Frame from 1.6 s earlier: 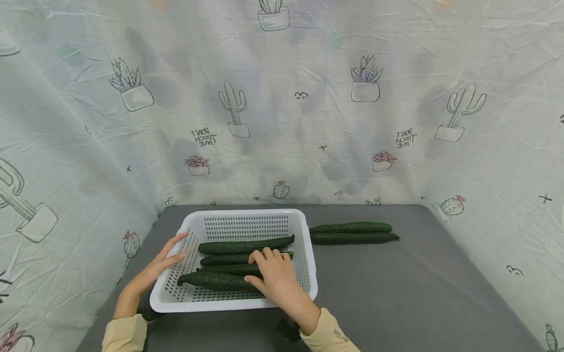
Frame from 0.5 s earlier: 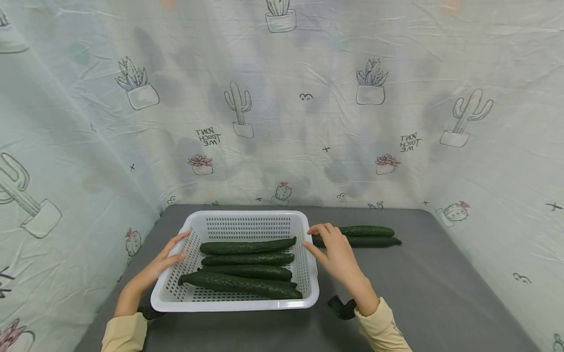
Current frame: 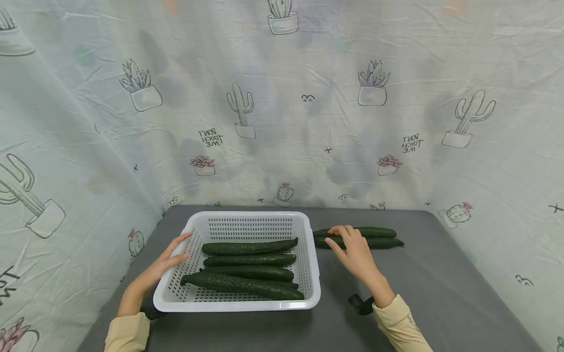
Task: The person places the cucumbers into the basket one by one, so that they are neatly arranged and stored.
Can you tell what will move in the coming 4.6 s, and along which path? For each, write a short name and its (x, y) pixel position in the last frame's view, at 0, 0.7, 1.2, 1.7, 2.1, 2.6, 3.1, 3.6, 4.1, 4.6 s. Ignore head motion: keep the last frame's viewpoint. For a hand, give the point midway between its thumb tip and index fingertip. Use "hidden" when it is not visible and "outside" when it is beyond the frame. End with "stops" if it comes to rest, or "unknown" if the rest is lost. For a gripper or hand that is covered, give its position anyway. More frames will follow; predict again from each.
dark green cucumber: (359, 242) (359, 242) (358, 243) (358, 243) (357, 246) (358, 244) (363, 236) (369, 232) (351, 223) (327, 222)
right hand: (326, 239) (335, 240) (338, 245) (339, 246) (340, 248) (339, 243) (339, 234) (341, 230) (325, 222) (302, 225)

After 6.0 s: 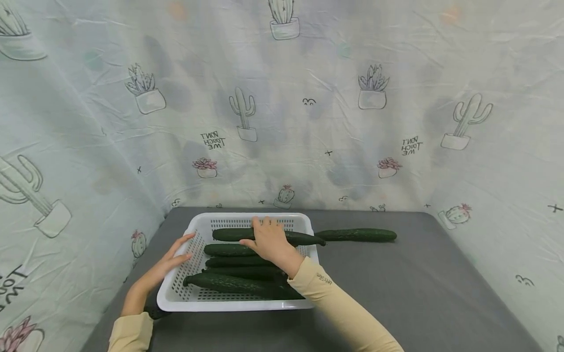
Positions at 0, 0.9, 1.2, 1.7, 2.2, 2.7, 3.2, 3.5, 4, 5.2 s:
dark green cucumber: (267, 237) (254, 247) (254, 249) stops
right hand: (244, 239) (232, 250) (231, 253) (232, 253) (234, 249) (250, 240) (280, 225) (296, 221) (320, 220) (339, 237)

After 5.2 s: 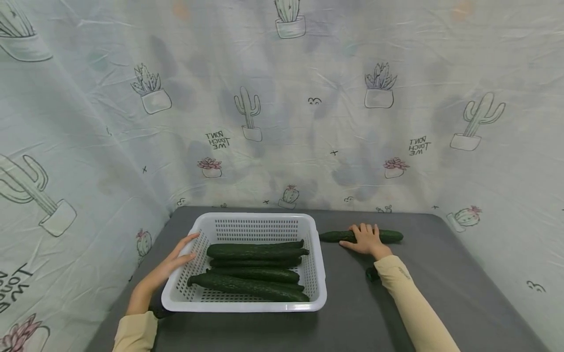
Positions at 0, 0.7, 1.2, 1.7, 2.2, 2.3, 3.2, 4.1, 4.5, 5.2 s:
dark green cucumber: (361, 236) (367, 238) (369, 232) (371, 224) (366, 221) (363, 220) (324, 225) (270, 233) (260, 239) (256, 249)
right hand: (344, 238) (349, 232) (348, 226) (348, 219) (341, 216) (339, 217) (300, 223) (249, 233) (239, 238) (237, 248)

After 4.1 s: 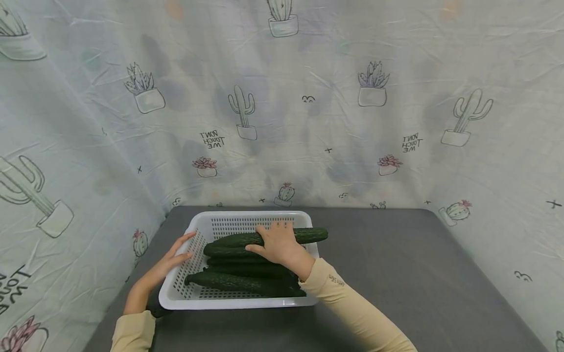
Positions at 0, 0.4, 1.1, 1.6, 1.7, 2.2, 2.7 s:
dark green cucumber: (270, 238) (259, 244) (255, 254) (252, 263) (251, 264) (249, 270) (249, 270)
right hand: (248, 239) (237, 245) (235, 254) (238, 258) (238, 258) (241, 254) (252, 248)

